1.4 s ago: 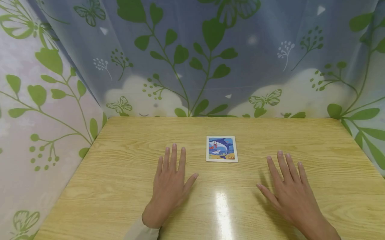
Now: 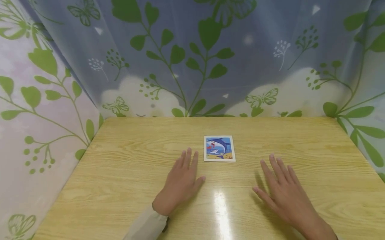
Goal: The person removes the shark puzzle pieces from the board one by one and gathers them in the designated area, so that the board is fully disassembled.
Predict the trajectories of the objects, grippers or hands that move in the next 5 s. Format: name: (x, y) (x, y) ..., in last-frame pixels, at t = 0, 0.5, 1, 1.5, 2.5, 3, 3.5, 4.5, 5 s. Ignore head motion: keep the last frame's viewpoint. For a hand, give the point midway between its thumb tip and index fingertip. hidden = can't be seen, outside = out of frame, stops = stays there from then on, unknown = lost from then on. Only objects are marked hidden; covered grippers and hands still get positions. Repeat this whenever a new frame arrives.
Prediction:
white square puzzle board: (220, 149) (220, 149) (220, 149) (219, 148) (220, 163) stops
blue and white shark-head corner piece: (211, 141) (211, 141) (211, 141) (210, 141) (211, 155) stops
red and blue puzzle piece: (211, 148) (211, 148) (211, 148) (209, 146) (210, 162) (210, 164) stops
dark blue shark-fin puzzle piece: (219, 141) (219, 141) (219, 141) (218, 141) (219, 155) stops
light blue and white shark-belly piece: (219, 149) (219, 149) (219, 149) (219, 148) (219, 163) stops
left hand: (200, 162) (211, 164) (214, 161) (216, 160) (215, 175) (215, 178) (212, 171) (208, 156) (208, 156)
right hand: (254, 172) (246, 173) (240, 175) (234, 175) (222, 171) (215, 171) stops

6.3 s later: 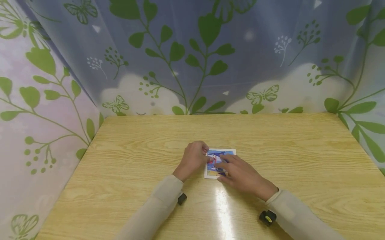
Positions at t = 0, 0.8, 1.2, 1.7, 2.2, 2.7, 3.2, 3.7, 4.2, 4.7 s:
blue and white shark-head corner piece: (211, 155) (211, 154) (199, 150) (182, 147) stops
left hand: (210, 153) (207, 149) (196, 145) (180, 142) (177, 144) (176, 143) (190, 149) (208, 158) stops

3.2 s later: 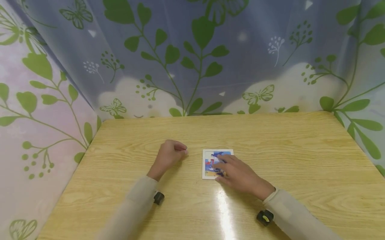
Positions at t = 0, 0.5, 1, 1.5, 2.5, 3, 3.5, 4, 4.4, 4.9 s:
red and blue puzzle piece: (209, 164) (209, 164) (209, 164) (210, 164) (210, 163) (209, 162) (203, 160) (193, 162) (184, 162) (176, 161)
left hand: (188, 150) (206, 159) (207, 162) (207, 162) (207, 158) (205, 158) (199, 155) (191, 156) (182, 157) (175, 155)

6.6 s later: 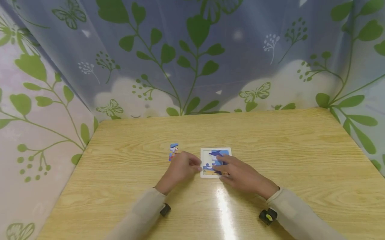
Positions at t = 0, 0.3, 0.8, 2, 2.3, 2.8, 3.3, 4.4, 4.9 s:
blue and yellow corner puzzle piece: (208, 171) (208, 171) (209, 170) (208, 169) (207, 168) (193, 166) (180, 168) (172, 167) (172, 167)
left hand: (201, 164) (203, 165) (205, 167) (205, 164) (204, 162) (190, 160) (179, 163) (171, 162) (177, 158)

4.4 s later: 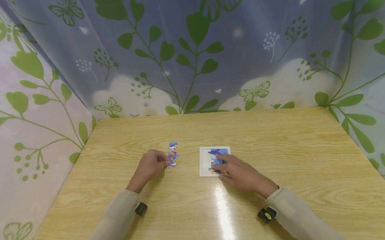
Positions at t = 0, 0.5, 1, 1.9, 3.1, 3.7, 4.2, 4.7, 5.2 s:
dark blue shark-fin puzzle piece: (215, 152) (215, 152) (215, 152) (214, 152) (209, 149) (190, 148) (184, 147) stops
left hand: (170, 161) (176, 157) (199, 153) (209, 151) (203, 147) (185, 146) (179, 146) (180, 144) (192, 149)

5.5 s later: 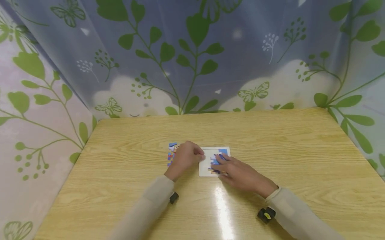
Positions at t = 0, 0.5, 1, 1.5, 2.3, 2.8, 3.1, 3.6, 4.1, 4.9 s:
light blue and white shark-belly piece: (214, 161) (214, 161) (216, 162) (216, 161) (209, 160) (193, 159) (186, 160) (183, 157) (183, 157) hidden
left hand: (203, 154) (211, 157) (211, 157) (211, 156) (205, 154) (190, 155) (183, 155) (181, 153) (183, 152) (205, 162)

